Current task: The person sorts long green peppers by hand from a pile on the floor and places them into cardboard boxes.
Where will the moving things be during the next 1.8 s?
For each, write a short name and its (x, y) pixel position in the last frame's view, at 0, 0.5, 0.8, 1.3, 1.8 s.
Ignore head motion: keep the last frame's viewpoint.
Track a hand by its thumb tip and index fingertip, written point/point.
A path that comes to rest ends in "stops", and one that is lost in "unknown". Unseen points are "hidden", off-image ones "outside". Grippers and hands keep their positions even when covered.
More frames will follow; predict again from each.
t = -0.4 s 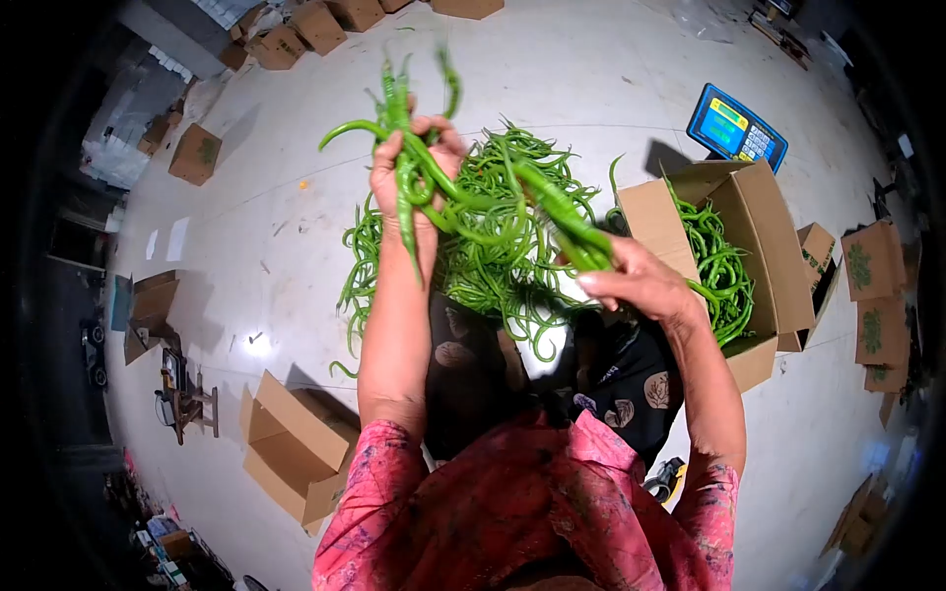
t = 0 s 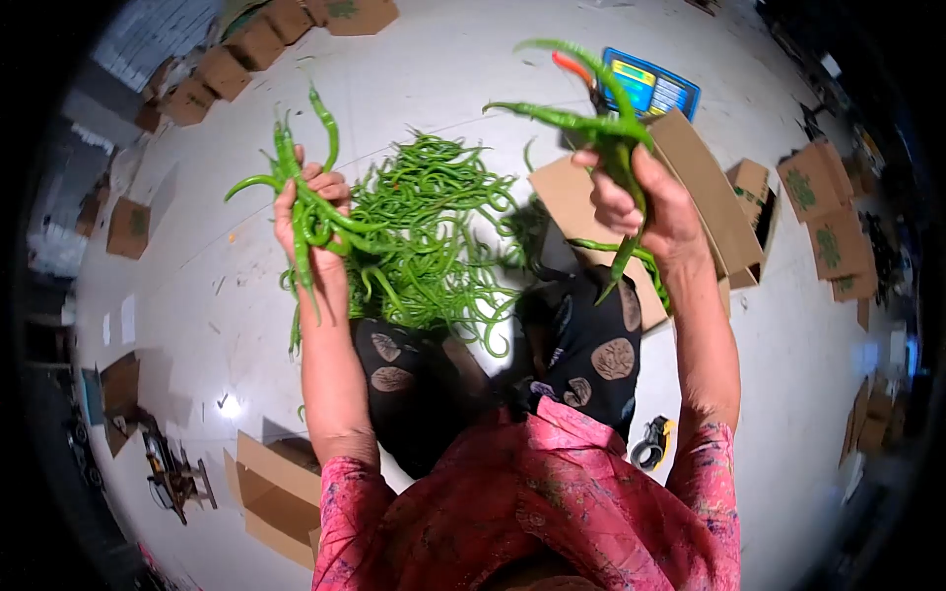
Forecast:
bunch of curly green peppers: (300, 199) (363, 188) (403, 184) (434, 193) (478, 194)
small bunch of long green peppers: (616, 136) (661, 191) hidden hidden hidden
single long green pepper: (603, 247) (603, 247) (607, 243) (665, 158) (684, 198)
left hand: (290, 186)/(300, 149) (351, 171)/(369, 131) (397, 170)/(412, 136) (429, 170)/(448, 144) (479, 172)/(497, 148)
right hand: (646, 147)/(580, 158) (676, 203)/(689, 179) (632, 260)/(640, 248) (684, 191)/(686, 191) (541, 220)/(539, 199)

